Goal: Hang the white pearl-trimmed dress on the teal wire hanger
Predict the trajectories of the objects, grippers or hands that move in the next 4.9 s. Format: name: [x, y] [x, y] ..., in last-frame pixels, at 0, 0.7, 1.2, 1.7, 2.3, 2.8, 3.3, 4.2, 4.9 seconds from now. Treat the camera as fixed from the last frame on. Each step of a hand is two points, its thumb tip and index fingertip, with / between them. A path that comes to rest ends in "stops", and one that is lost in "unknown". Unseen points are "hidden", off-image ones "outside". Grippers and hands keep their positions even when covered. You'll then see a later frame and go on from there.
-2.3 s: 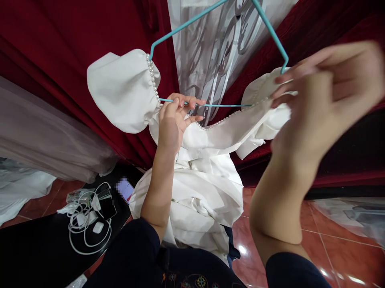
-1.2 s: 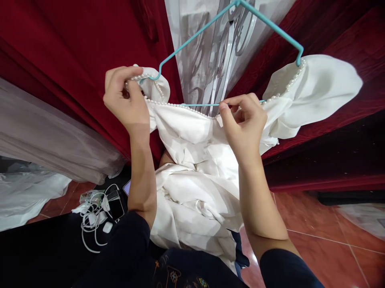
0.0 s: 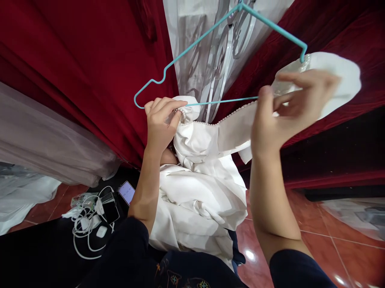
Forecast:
teal wire hanger: [230, 58] [228, 56] [234, 55] [227, 59] [234, 58] [231, 59] [235, 57] [224, 58] [219, 57]
left hand: [179, 111]/[188, 107] [173, 109]/[182, 108] [176, 109]/[184, 107] [165, 120]/[169, 115] [118, 74]/[116, 59] [107, 80]/[102, 64] [169, 46]/[165, 29] [183, 94]/[196, 101] [178, 97]/[191, 109]

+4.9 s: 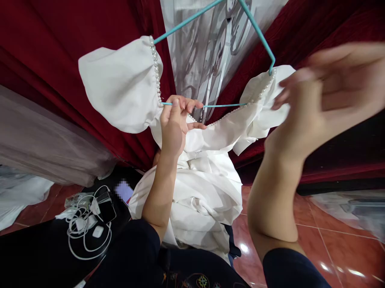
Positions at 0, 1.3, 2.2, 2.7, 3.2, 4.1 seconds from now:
teal wire hanger: [217, 54] [227, 54] [226, 55] [223, 52] [222, 53] [234, 52]
left hand: [175, 94]/[189, 106] [123, 88]/[125, 77] [159, 113]/[167, 108] [176, 104]/[186, 101] [175, 102]/[182, 101] [155, 114]/[153, 111]
right hand: [299, 69]/[304, 60] [218, 103]/[219, 104] [214, 99]/[216, 102] [271, 82]/[291, 66] [310, 80]/[310, 82] [246, 108]/[237, 103]

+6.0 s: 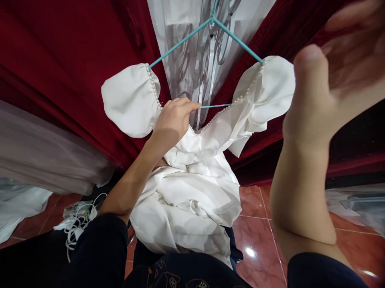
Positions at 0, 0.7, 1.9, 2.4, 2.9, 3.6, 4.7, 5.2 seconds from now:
teal wire hanger: [208, 66] [214, 66] [215, 64] [212, 64] [208, 64] [217, 64] [219, 65] [209, 65]
left hand: [184, 111]/[202, 110] [121, 76]/[127, 77] [174, 113]/[188, 107] [173, 114]/[189, 110] [167, 114]/[184, 110] [175, 135]/[187, 132] [196, 112]/[208, 109] [190, 110]/[205, 111]
right hand: [286, 65]/[285, 56] [213, 108]/[216, 111] [236, 98]/[249, 86] [301, 70]/[303, 66] unknown

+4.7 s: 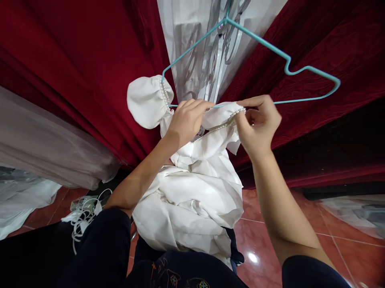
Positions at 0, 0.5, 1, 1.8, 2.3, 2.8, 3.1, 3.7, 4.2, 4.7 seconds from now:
teal wire hanger: [226, 64] [215, 64] [215, 63] [218, 64] [220, 64] [221, 63] [219, 60] [208, 61] [218, 61] [227, 61]
left hand: [201, 112]/[213, 109] [194, 109]/[209, 110] [193, 110]/[211, 108] [125, 75]/[128, 79] [133, 108]/[135, 110] [182, 112]/[196, 104] [183, 110]/[197, 106] [180, 107]/[187, 106] [184, 109]/[195, 106] [187, 110]/[200, 105]
right hand: [236, 112]/[235, 108] [334, 86]/[352, 73] unknown

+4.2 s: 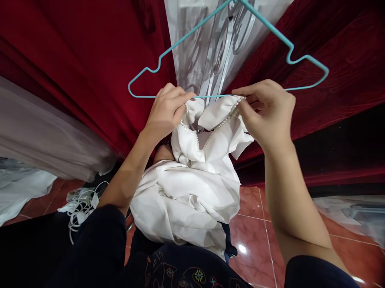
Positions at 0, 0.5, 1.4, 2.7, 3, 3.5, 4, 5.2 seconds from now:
teal wire hanger: [227, 50] [238, 50] [233, 53] [223, 54] [224, 52] [230, 51] [224, 52] [221, 49]
left hand: [187, 102]/[199, 99] [190, 104]/[204, 99] [147, 20]/[141, 41] [195, 105]/[209, 107] [196, 103]/[210, 103] [163, 75]/[163, 57] [149, 109]/[151, 106] [176, 96]/[182, 97]
right hand: [243, 106]/[231, 98] [251, 102]/[240, 98] [243, 101]/[234, 101] [323, 49]/[351, 24] [225, 106]/[221, 92] [220, 109]/[212, 99] [220, 113]/[211, 101] [314, 98]/[311, 86]

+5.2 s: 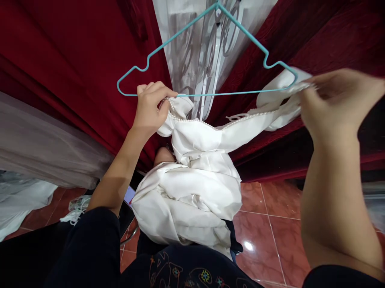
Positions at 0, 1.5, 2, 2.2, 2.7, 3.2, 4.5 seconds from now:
teal wire hanger: [211, 53] [221, 53] [219, 54] [214, 55] [210, 56] [212, 54] [217, 55]
left hand: [171, 99]/[177, 100] [172, 67]/[173, 46] [189, 103]/[207, 99] [187, 104]/[205, 101] [186, 105]/[201, 100] [139, 70]/[136, 67] [174, 102]/[178, 104]
right hand: [302, 93]/[298, 82] [248, 101]/[241, 100] unknown

